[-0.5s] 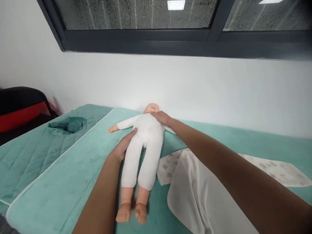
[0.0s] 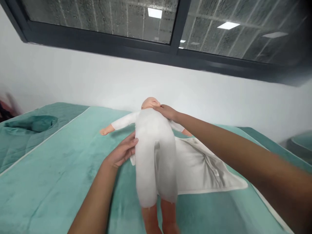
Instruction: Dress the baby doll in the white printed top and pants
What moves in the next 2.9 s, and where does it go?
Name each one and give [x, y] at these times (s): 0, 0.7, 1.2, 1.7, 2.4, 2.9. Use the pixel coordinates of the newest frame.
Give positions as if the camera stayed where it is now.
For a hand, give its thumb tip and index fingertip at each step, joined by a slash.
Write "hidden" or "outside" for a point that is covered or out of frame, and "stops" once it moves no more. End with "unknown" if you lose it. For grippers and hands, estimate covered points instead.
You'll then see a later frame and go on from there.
baby doll: [155, 135] [195, 160] [194, 160] [197, 157] stops
white printed top: [188, 162] [188, 162] [188, 162] [181, 165] [187, 163] [187, 163]
left hand: [140, 140]/[144, 131] [193, 169]/[188, 156] [187, 165]/[181, 157] [162, 149]/[161, 150] [157, 145]/[156, 147] [163, 146]/[162, 148]
right hand: [152, 108]/[155, 111] [189, 130]/[189, 129] [157, 153]/[158, 146] [160, 142]/[161, 139] [161, 145]/[165, 144] [167, 140]/[166, 136]

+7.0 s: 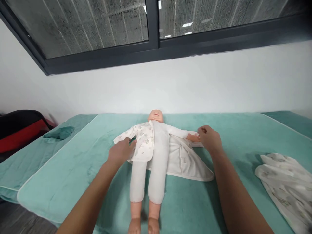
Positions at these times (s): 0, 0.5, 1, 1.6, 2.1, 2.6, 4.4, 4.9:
white printed top: [163, 147] [171, 151] [168, 152] [171, 148] [160, 142] [154, 143] stops
left hand: [136, 141]/[133, 144] [178, 133]/[183, 127] [170, 129]/[175, 127] [175, 132]/[175, 126] [157, 122]/[162, 122] [135, 135]/[136, 134] [109, 145]/[112, 138] [105, 145]/[107, 140]
right hand: [199, 131]/[197, 133] [199, 126]/[195, 131] [184, 140]/[187, 141] [190, 129]/[188, 126] [170, 148]/[166, 131] [164, 149]/[164, 147] [175, 142]/[177, 143] [154, 127]/[156, 131]

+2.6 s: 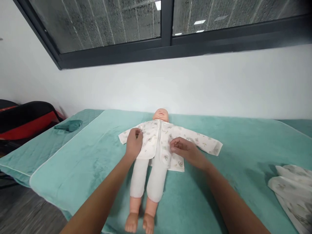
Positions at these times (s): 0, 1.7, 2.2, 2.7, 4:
white printed top: [161, 142] [159, 143] [158, 142] [159, 142] [152, 143]
left hand: [142, 133]/[142, 132] [115, 140]/[118, 134] [111, 140]/[113, 135] [112, 139]/[115, 136] [114, 139]/[116, 137]
right hand: [171, 149]/[171, 147] [183, 143]/[184, 144] [161, 126]/[162, 130] [160, 123]/[164, 126] [159, 159]/[158, 163]

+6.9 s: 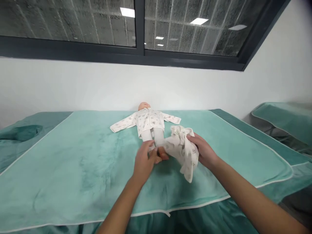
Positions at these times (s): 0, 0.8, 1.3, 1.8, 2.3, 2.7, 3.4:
white printed pants: [183, 150] [145, 164] [157, 196] [179, 165] [185, 163] [182, 183] [170, 175]
right hand: [187, 136]/[182, 136] [160, 147]/[157, 134] [178, 151]/[181, 147] [173, 138]/[172, 137] [173, 126]/[163, 133] [174, 131]/[168, 135] [168, 133]/[163, 137]

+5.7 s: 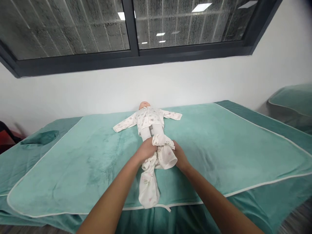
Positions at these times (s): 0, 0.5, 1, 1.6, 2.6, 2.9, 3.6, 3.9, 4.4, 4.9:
white printed pants: [156, 162] [154, 146] [154, 141] [147, 142] [151, 142] [149, 143] [148, 140] [154, 145] [157, 157] [155, 156]
left hand: [159, 149]/[164, 144] [151, 130]/[153, 132] [156, 127]/[156, 125] [143, 127]/[142, 127] [146, 131]/[149, 129] [143, 128]/[144, 127] [143, 127]/[146, 127] [145, 131]/[145, 131] [151, 157]/[150, 156] [148, 156]/[145, 152]
right hand: [166, 148]/[167, 147] [165, 138]/[164, 137] [166, 131]/[166, 128] [143, 130]/[144, 131] [147, 123]/[146, 124] [148, 135]/[145, 134] [147, 135]/[144, 135] [147, 135]/[145, 134] [152, 146]/[157, 143] unknown

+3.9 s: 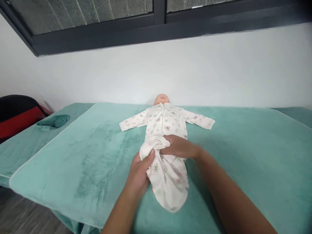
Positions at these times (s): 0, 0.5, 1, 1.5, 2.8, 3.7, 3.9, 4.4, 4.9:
white printed pants: [166, 170] [167, 188] [165, 187] [158, 176] [163, 163] [163, 163] [163, 163] [162, 166] [164, 156]
left hand: [156, 151]/[156, 144] [158, 193]/[158, 184] [154, 191]/[150, 175] [143, 160]/[144, 157] [155, 138]/[151, 130] [129, 130]/[128, 131] [146, 140]/[146, 141] [149, 152]/[148, 153] [151, 131]/[149, 133]
right hand: [158, 153]/[154, 150] [163, 168]/[171, 167] unknown

